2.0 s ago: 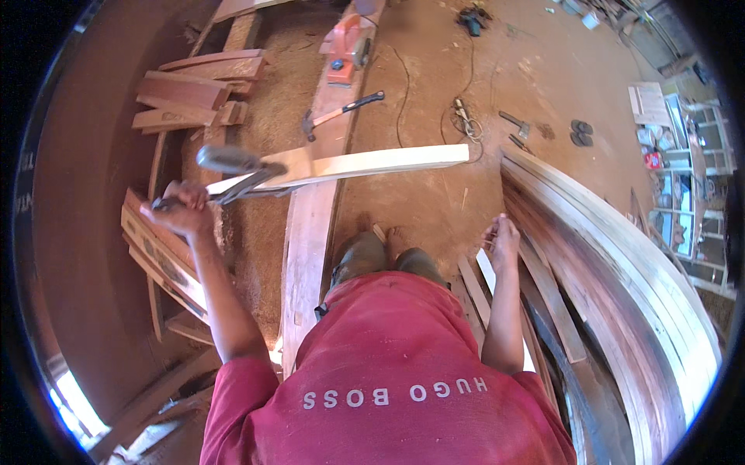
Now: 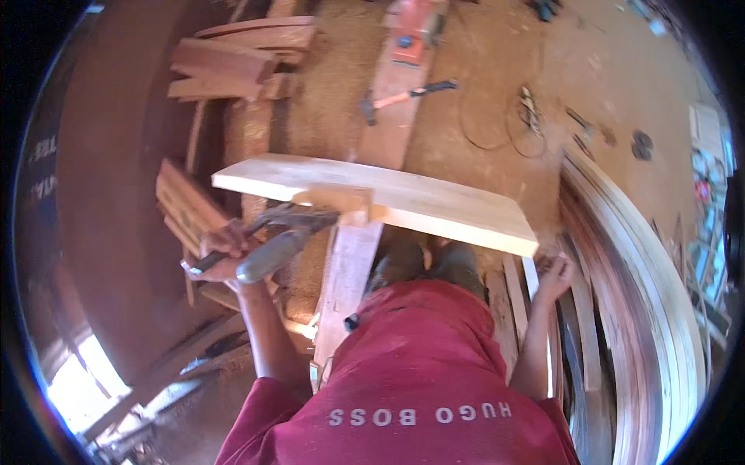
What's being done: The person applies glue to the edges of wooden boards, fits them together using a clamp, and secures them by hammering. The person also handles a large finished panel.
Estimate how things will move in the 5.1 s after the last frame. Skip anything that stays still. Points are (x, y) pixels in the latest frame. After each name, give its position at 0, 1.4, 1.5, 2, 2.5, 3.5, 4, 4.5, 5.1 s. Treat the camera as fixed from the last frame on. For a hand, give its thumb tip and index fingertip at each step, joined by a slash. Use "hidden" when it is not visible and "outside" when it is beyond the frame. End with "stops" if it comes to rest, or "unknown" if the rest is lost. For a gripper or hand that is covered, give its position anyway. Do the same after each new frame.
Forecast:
pale wooden board: (375, 200) (373, 230) (372, 230) (361, 226) (410, 213) (447, 188) (404, 161) (398, 169) (389, 177)
metal bar clamp: (274, 227) (327, 296) (326, 297) (316, 287) (292, 250) (265, 179) (246, 159) (242, 160) (231, 171)
left hand: (176, 260)/(219, 250) (298, 320)/(295, 314) (298, 322)/(295, 315) (278, 319)/(281, 317) (223, 281)/(246, 283) (184, 188)/(209, 191) (174, 165)/(194, 172) (170, 172)/(192, 175) (165, 180)/(189, 170)
right hand: (559, 258)/(554, 258) (502, 279)/(490, 284) (501, 279)/(489, 284) (508, 279)/(495, 286) (532, 256)/(520, 266) (537, 221)/(528, 223) (540, 260)/(535, 257) (558, 254)/(556, 251) (549, 260)/(547, 256)

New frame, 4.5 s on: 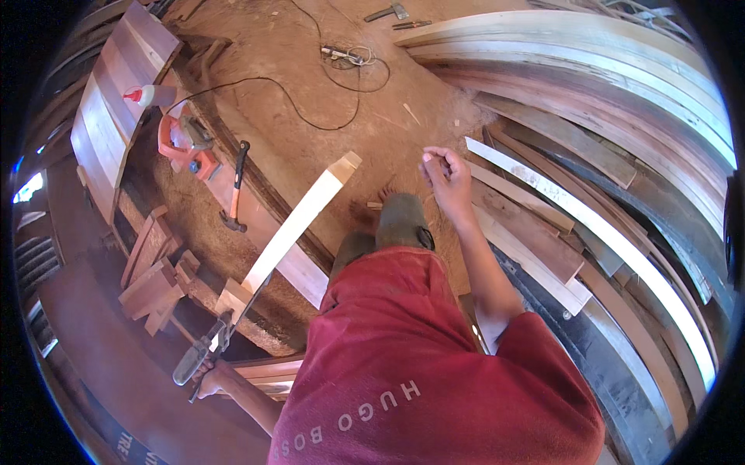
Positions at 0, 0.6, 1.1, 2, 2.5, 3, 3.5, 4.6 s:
pale wooden board: (291, 232) (296, 241) (287, 252) (265, 219) outside outside hidden hidden
metal bar clamp: (213, 341) (218, 352) (231, 343) (210, 310) (164, 157) outside hidden hidden
left hand: (191, 387)/(201, 377) (196, 393)/(198, 375) (204, 390)/(205, 370) (155, 394)/(180, 361) unknown
right hand: (425, 156)/(426, 152) (430, 166)/(427, 163) (300, 234)/(283, 215) (332, 154)/(317, 134) outside outside outside unknown

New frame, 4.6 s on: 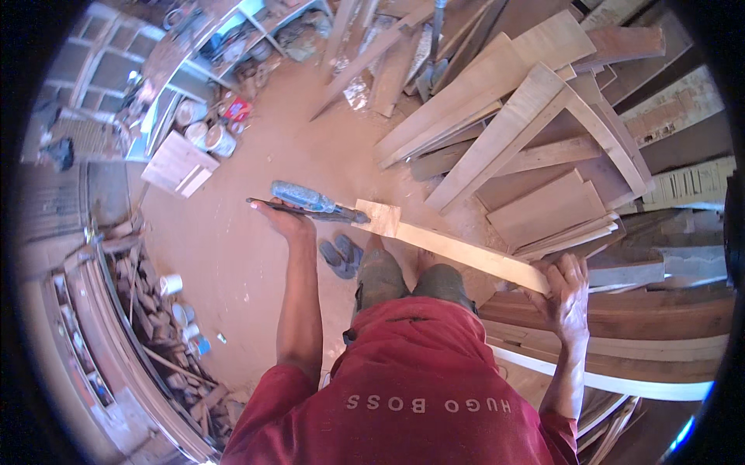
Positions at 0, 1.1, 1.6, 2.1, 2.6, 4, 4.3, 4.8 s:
pale wooden board: (448, 248) (441, 169) (436, 156) (451, 144) (452, 143) (502, 218) (502, 218) hidden
metal bar clamp: (324, 210) (393, 166) (395, 170) (401, 170) (405, 169) (405, 169) hidden hidden
left hand: (251, 205)/(270, 183) (366, 151)/(381, 154) (366, 152)/(382, 158) (367, 149)/(381, 160) (343, 182)/(348, 195) (446, 223)/(434, 223) (508, 257)/(491, 255) (466, 286)/(477, 285)
right hand: (526, 292)/(542, 266) (451, 157)/(459, 144) (439, 131)/(445, 116) (456, 111)/(460, 100) (457, 110)/(464, 100) (451, 356)/(449, 357) (412, 384)/(408, 382) (345, 326)/(342, 320)

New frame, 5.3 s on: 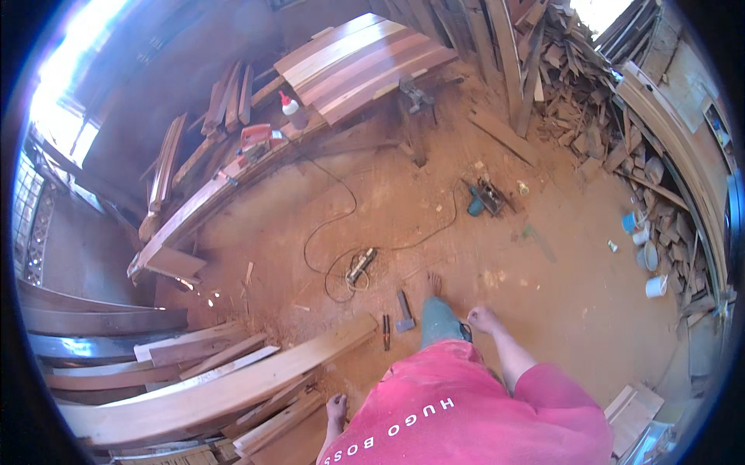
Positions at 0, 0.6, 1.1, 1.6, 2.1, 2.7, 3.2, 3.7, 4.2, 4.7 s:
left hand: (346, 396)/(342, 394) (360, 246)/(355, 246) (332, 209)/(329, 213) (305, 145)/(294, 149) (293, 129)/(274, 136) (300, 132)/(291, 137) (321, 124)/(315, 118) (326, 128)/(321, 117) (321, 135)/(312, 124) (318, 136)/(308, 127)
right hand: (467, 318)/(468, 318) (488, 221)/(489, 225) (456, 215)/(457, 220) (408, 120)/(410, 123) (370, 93)/(371, 97) (374, 83)/(376, 85) (369, 112)/(372, 113) (375, 100)/(378, 103) (435, 60)/(435, 53) (448, 60)/(441, 55)

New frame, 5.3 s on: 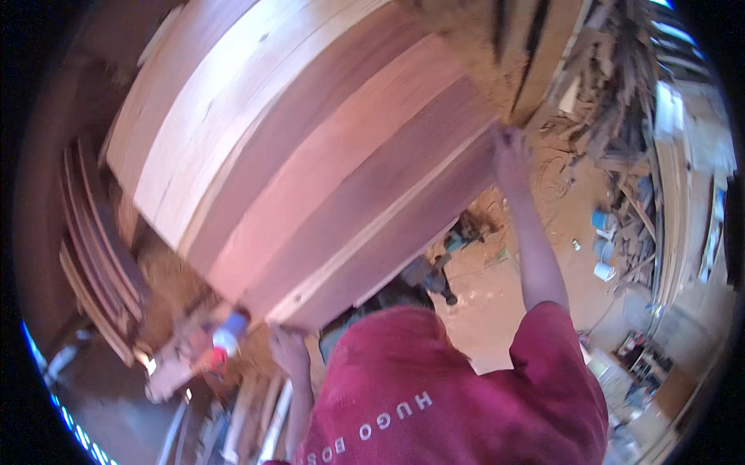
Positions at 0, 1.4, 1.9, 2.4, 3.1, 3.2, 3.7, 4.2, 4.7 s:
claw hammer with orange and black handle: (194, 359) (194, 359) (190, 354) (156, 427) (503, 224) (509, 216) (519, 155) (523, 147) (521, 145)
left hand: (297, 335)/(270, 322) (279, 344)/(271, 340) (214, 354)/(214, 359) (185, 427)/(196, 420) (252, 315)/(262, 302) (252, 314)/(262, 302) (232, 320)/(237, 303) unknown
right hand: (503, 148)/(498, 126) (490, 173)/(497, 159) (428, 285)/(424, 273) (287, 356)/(285, 337) (502, 231)/(502, 228) (506, 226)/(505, 224) (513, 177)/(518, 167) stops

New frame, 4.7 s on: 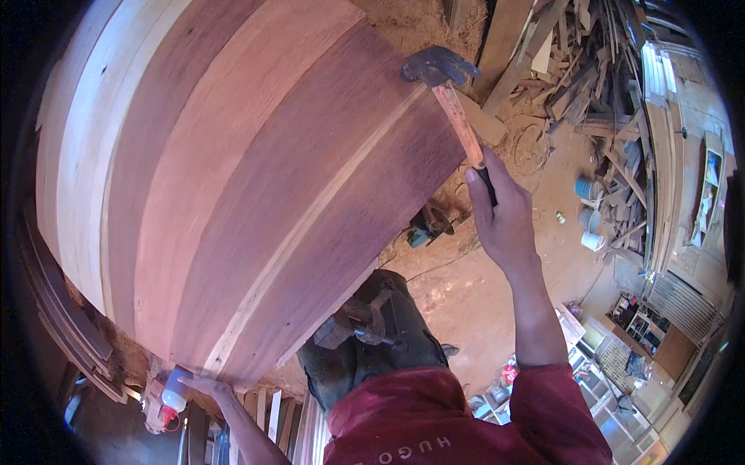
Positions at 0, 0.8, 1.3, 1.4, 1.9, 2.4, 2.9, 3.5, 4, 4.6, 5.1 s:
claw hammer with orange and black handle: (462, 130) (471, 176) (213, 440) (208, 441) (217, 417) (220, 430) (210, 421) (201, 422) (341, 353) (449, 63) (422, 16)
left hand: (177, 379)/(180, 358) (179, 375)/(185, 352) (188, 377)/(193, 347) (189, 383)/(197, 345) (192, 378)/(199, 345) (191, 379)/(195, 351) (193, 375)/(199, 347) (194, 373)/(201, 345) (210, 360)/(210, 352) (208, 374)/(219, 359) (204, 377)/(204, 379)
right hand: (474, 179)/(479, 153) (479, 185)/(485, 164) (323, 385)/(317, 367) (306, 389)/(295, 374) (290, 382)/(278, 369) (296, 396)/(284, 383) (281, 385)/(267, 373) (273, 382)/(260, 367) (393, 257)/(432, 269) (420, 97)/(459, 104) (440, 90)/(469, 98)

